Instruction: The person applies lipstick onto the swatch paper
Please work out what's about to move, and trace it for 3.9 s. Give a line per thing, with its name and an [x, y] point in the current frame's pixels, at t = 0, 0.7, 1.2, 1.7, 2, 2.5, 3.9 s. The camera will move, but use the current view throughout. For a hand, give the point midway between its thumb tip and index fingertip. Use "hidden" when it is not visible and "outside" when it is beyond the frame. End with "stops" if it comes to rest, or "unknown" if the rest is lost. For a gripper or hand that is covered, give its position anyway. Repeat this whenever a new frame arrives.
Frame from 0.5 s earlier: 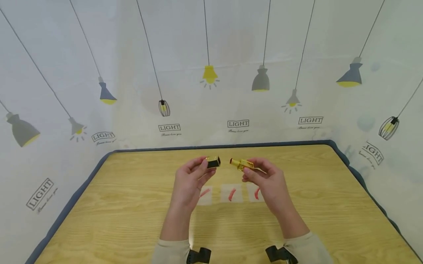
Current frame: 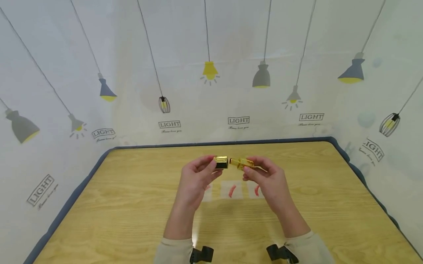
black and gold lipstick cap: [221, 162] [224, 166] [228, 167] [227, 167] [229, 170] [228, 171] [254, 162]
gold lipstick tube: [243, 164] [242, 166] [242, 167] [242, 167] [246, 170] [244, 172] [263, 169]
left hand: [217, 159] [221, 161] [224, 163] [222, 163] [224, 165] [226, 165] [250, 162]
right hand: [244, 162] [242, 164] [241, 165] [245, 160] [246, 162] [246, 165] [259, 168]

